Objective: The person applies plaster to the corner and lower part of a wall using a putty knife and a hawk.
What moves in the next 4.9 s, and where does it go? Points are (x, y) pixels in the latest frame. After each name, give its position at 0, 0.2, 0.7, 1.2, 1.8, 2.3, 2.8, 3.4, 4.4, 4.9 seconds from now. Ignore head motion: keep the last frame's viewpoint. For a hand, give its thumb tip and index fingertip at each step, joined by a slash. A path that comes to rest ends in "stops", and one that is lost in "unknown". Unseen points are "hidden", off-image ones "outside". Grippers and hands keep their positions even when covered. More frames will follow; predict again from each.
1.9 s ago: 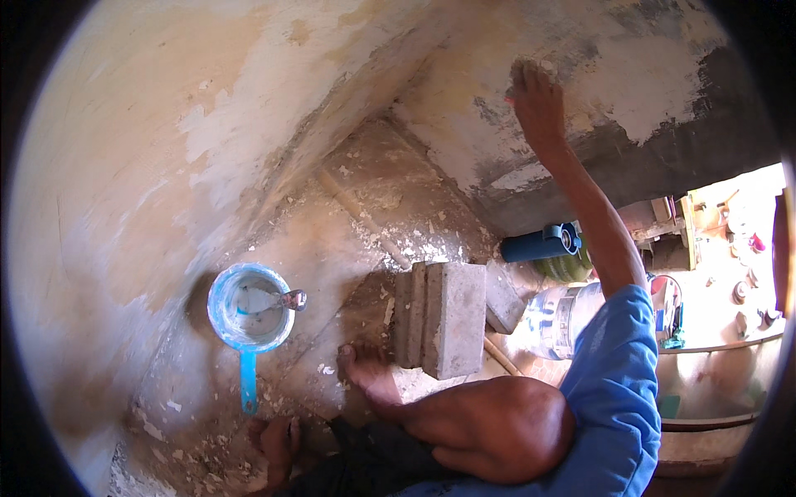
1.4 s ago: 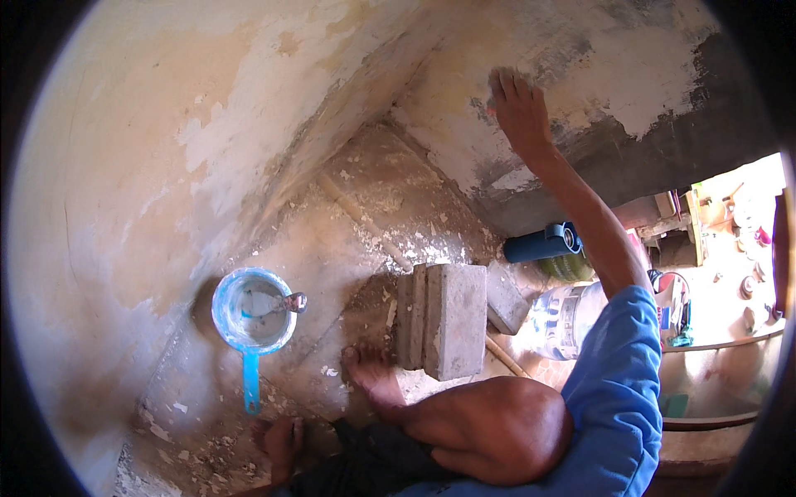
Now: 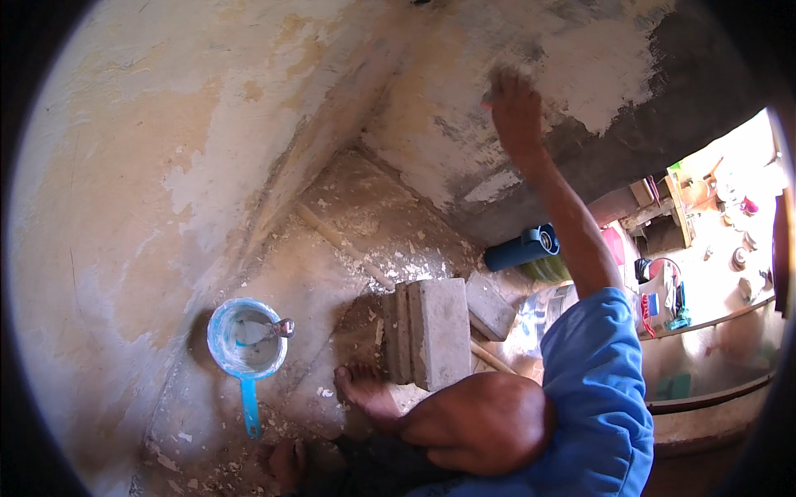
wide metal scraper with orange grip: (504, 82) (499, 121) (506, 116) (518, 112) (534, 142) (483, 117) (568, 133) (548, 125) (451, 206) (339, 276)
left hand: (300, 444)/(296, 448) (300, 445)/(297, 447) (301, 444)/(297, 446) (302, 444)/(298, 447) (300, 445)/(297, 446) (299, 445)/(296, 447) (302, 445)/(297, 444) (298, 444)/(294, 444) (290, 418)/(293, 413) (298, 419)/(310, 409)
right hand: (492, 101)/(499, 68) (488, 153)/(485, 117) (498, 148)/(495, 112) (507, 136)/(508, 109) (536, 171)/(527, 137) (469, 140)/(481, 110) (559, 154)/(565, 116) (536, 132)/(558, 112) (473, 214)/(460, 201) (361, 288)/(350, 273)

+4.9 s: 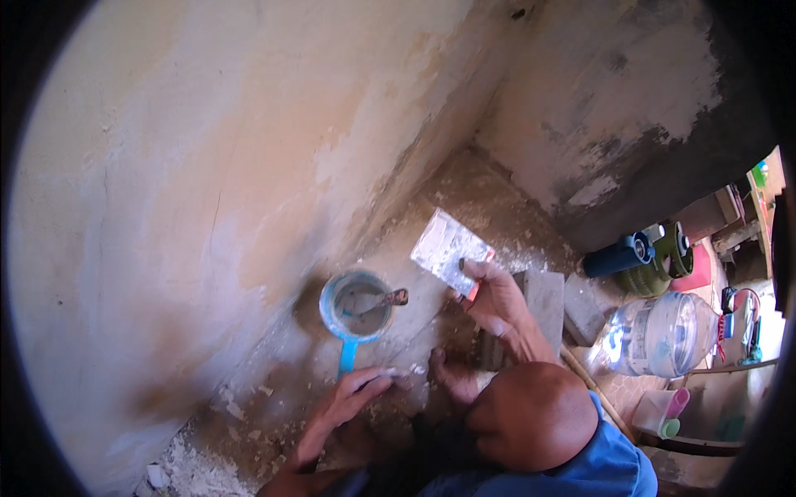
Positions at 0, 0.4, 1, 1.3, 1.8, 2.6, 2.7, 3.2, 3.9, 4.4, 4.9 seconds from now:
wide metal scraper with orange grip: (451, 253) (439, 262) (457, 258) (442, 274) (441, 262) (437, 233) (440, 232) (437, 241) (445, 233) (424, 259) (433, 226)
narrow putty knife with dark handle: (378, 302) (378, 302) (336, 314) (315, 319) (358, 335) (405, 294) (407, 289) (406, 274) (406, 288) (386, 268) (418, 288)
left hand: (388, 382)/(401, 376) (405, 362)/(417, 362) (393, 301)/(401, 285) (295, 327)/(279, 328) (346, 381)/(355, 370) (392, 338)/(402, 348) (397, 333)/(410, 342) (395, 321)/(407, 325) (395, 335)/(404, 341) (378, 314)/(393, 319) (405, 335)/(415, 344)
right hand: (470, 265)/(461, 252) (457, 271)/(447, 255) (471, 269)/(462, 254) (455, 284)/(446, 276) (452, 277)/(448, 263) (435, 261)/(435, 258) (433, 263)/(433, 260) (428, 276)/(425, 266) (443, 262)/(442, 253) (426, 283)/(423, 272) (436, 270)/(434, 255)

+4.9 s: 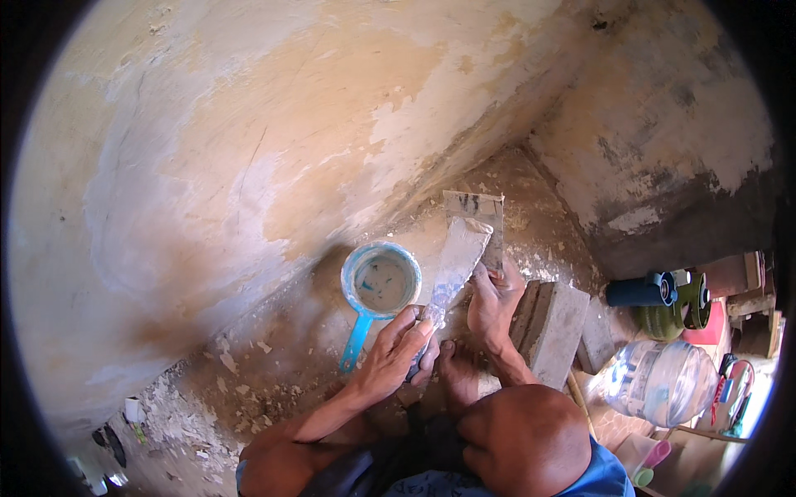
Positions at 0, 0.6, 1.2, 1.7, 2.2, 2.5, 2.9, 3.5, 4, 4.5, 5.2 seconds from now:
wide metal scraper with orange grip: (480, 216) (483, 228) (484, 230) (466, 244) (474, 247) (465, 255) (485, 268) (510, 268) (469, 277) (501, 257) (460, 261)
narrow putty knife with dark handle: (450, 277) (428, 271) (436, 271) (425, 253) (444, 264) (426, 245) (416, 267) (403, 265) (409, 277) (384, 279) (414, 297)
left hand: (430, 322)/(435, 334) (406, 321)/(412, 330) (421, 318)/(426, 325) (406, 305)/(415, 311) (425, 314)/(431, 326) (403, 304)/(412, 307) (370, 297)/(382, 267) (354, 298)/(364, 263) (387, 311)/(382, 289) (369, 310)/(366, 291) (393, 348)/(400, 330)
right hand: (474, 263)/(474, 246) (479, 257)/(477, 246) (473, 261)/(473, 251) (459, 271)/(457, 259) (459, 272)/(456, 259) (461, 279)/(456, 270) (502, 269)/(488, 262) (526, 270)/(518, 264) (484, 281)/(478, 275) (518, 265)/(507, 245) (482, 266)/(471, 257)

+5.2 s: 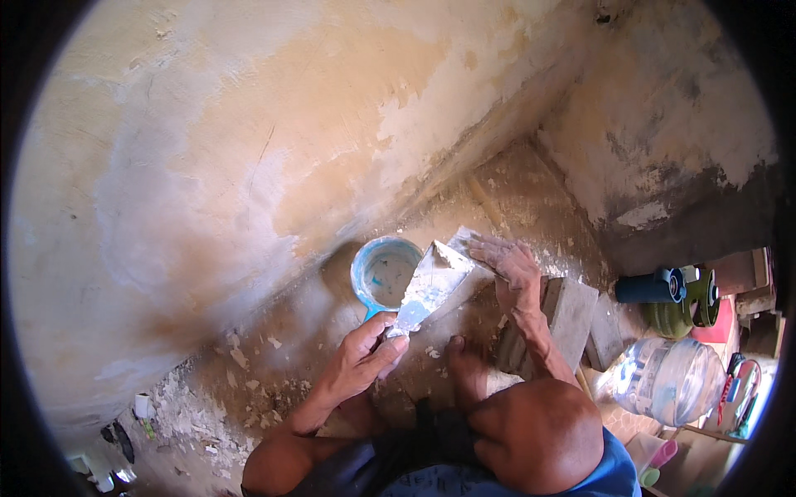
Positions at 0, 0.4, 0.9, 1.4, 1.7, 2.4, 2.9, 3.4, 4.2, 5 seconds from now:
wide metal scraper with orange grip: (470, 255) (483, 283) (673, 170) (664, 22) (653, 10) (656, 8) (646, 16) (664, 52) (650, 20) (666, 4)
narrow putty knife with dark handle: (424, 291) (427, 283) (387, 356) (374, 375) (370, 376) stops
left hand: (403, 341)/(410, 324) (389, 315)/(400, 290) (372, 369)/(371, 354) (371, 392)/(363, 377) (370, 390)/(362, 376) (368, 389)/(358, 375) (368, 390)/(358, 375) (365, 397)/(355, 381) stops
right hand: (492, 260)/(482, 251) (495, 281)/(481, 273) (658, 194)/(661, 166) (670, 40)/(654, 16) (661, 32)/(642, 3) (666, 27)/(649, 5) (658, 40)/(638, 15) (676, 80)/(660, 50) (661, 42)/(643, 14) (660, 16)/outside

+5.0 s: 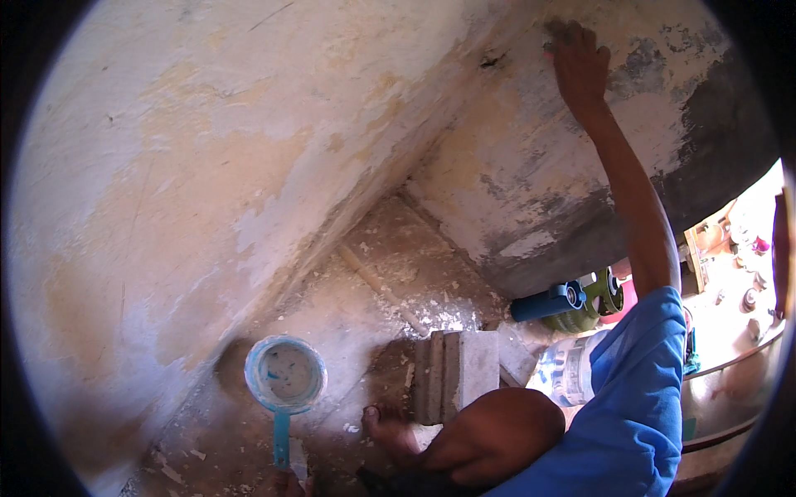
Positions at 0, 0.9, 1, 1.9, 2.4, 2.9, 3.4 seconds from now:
wide metal scraper with orange grip: (561, 36) (576, 77) (575, 80) (571, 70) (394, 344) (303, 370) hidden
narrow putty knife with dark handle: (298, 463) (295, 461) (294, 463) (297, 468) outside (222, 420) (255, 419)
left hand: (308, 484)/(295, 472) (306, 482)/(290, 470) (306, 482)/(289, 469) (309, 494)/(292, 479) outside (246, 441)/(225, 428) (267, 439)/(249, 430)
right hand: (550, 49)/(560, 24) (579, 105)/(570, 71) (581, 111)/(572, 76) (553, 117)/(562, 94) (410, 341)/(400, 341) (330, 382)/(311, 369) (286, 372)/(287, 372)

